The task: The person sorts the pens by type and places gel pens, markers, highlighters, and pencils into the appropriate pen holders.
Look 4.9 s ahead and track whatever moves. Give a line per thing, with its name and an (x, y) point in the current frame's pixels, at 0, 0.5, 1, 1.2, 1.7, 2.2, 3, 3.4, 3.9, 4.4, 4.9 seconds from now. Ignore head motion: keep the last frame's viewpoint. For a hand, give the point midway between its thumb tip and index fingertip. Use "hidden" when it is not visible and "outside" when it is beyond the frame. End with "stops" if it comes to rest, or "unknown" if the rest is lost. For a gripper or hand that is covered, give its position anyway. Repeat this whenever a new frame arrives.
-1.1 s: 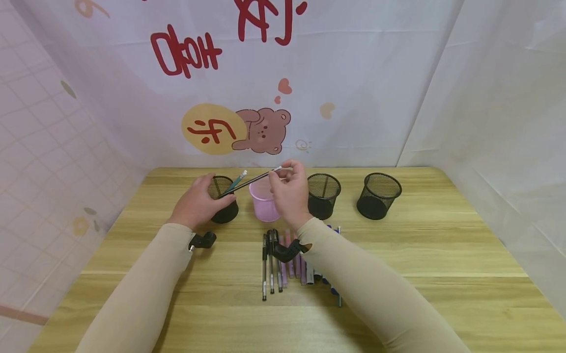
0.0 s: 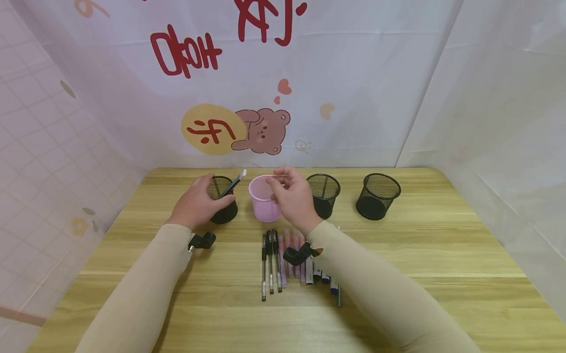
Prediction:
teal pencil: (339, 278) (339, 278) (339, 278) (339, 278) (339, 278) (339, 278) (339, 278) (341, 263) (348, 264) (357, 266) (362, 265)
right hand: (270, 177) (306, 181) (330, 190) (333, 201) (343, 216) (344, 224) (340, 236) stops

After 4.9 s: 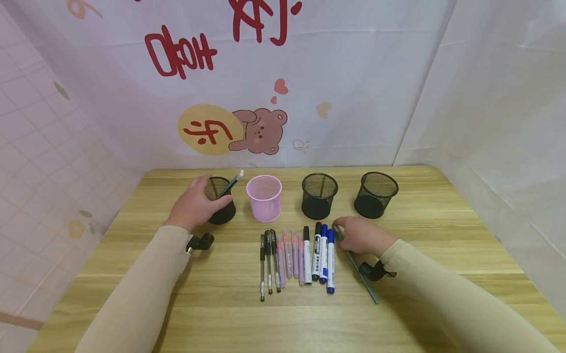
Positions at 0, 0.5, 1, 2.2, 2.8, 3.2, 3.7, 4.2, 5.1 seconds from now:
teal pencil: (356, 266) (357, 258) (350, 249) (327, 230) (317, 220) (312, 214) (307, 208) (299, 202) (287, 189)
right hand: (341, 236) (342, 229) (335, 219) (327, 199) (325, 190) (323, 184) (321, 179) (318, 176) (313, 170)

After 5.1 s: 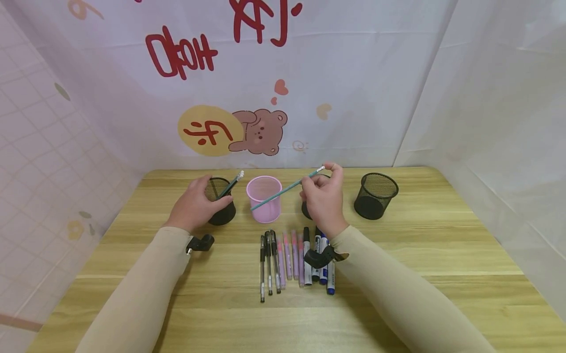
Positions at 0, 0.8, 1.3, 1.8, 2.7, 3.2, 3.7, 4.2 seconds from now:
teal pencil: (287, 189) (272, 175) (261, 176) (252, 181) (242, 185) (235, 189) (225, 194) (225, 194)
right hand: (314, 171) (301, 161) (287, 162) (278, 165) (265, 171) (259, 175) (254, 180) (245, 187)

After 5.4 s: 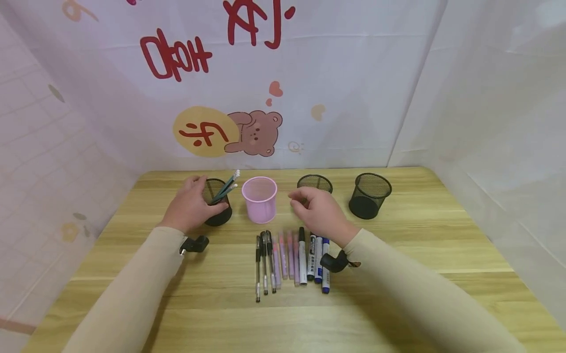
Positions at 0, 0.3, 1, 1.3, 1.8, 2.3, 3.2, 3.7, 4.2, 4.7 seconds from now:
blue-capped white marker: (325, 265) (325, 265) (325, 265) (325, 265) (338, 272) (338, 271) (342, 266) (345, 267) (343, 264) (339, 263)
left hand: (215, 191) (216, 190) (254, 219) (272, 217) (273, 195) (270, 187) stops
right hand: (290, 200) (309, 209) (322, 232) (323, 238) (323, 240) (323, 241) (326, 242) stops

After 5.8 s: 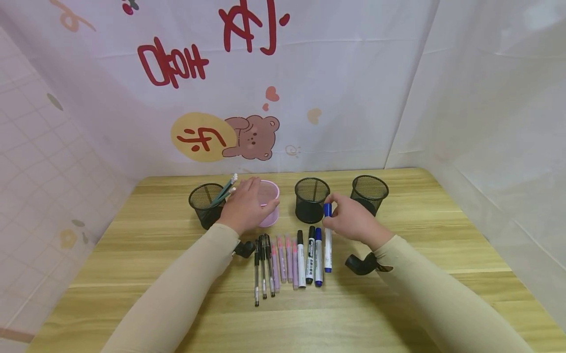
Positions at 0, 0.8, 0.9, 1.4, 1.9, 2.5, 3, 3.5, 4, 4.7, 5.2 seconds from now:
blue-capped white marker: (328, 237) (313, 204) (312, 200) (306, 182) (299, 178) (293, 181) (290, 184) (284, 187) (280, 191) (271, 194) (271, 194)
right hand: (326, 215) (321, 183) (322, 180) (326, 166) (319, 165) (310, 168) (305, 173) (298, 176) (293, 180) (290, 184) (294, 187)

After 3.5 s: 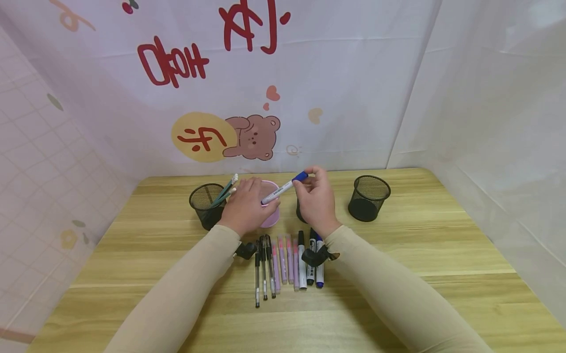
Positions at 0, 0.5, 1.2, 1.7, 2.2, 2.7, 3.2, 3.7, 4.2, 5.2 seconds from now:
blue-capped white marker: (285, 187) (281, 191) (271, 194) stops
right hand: (299, 176) (294, 180) (291, 184) (295, 187) (305, 210) (317, 230) (318, 240) stops

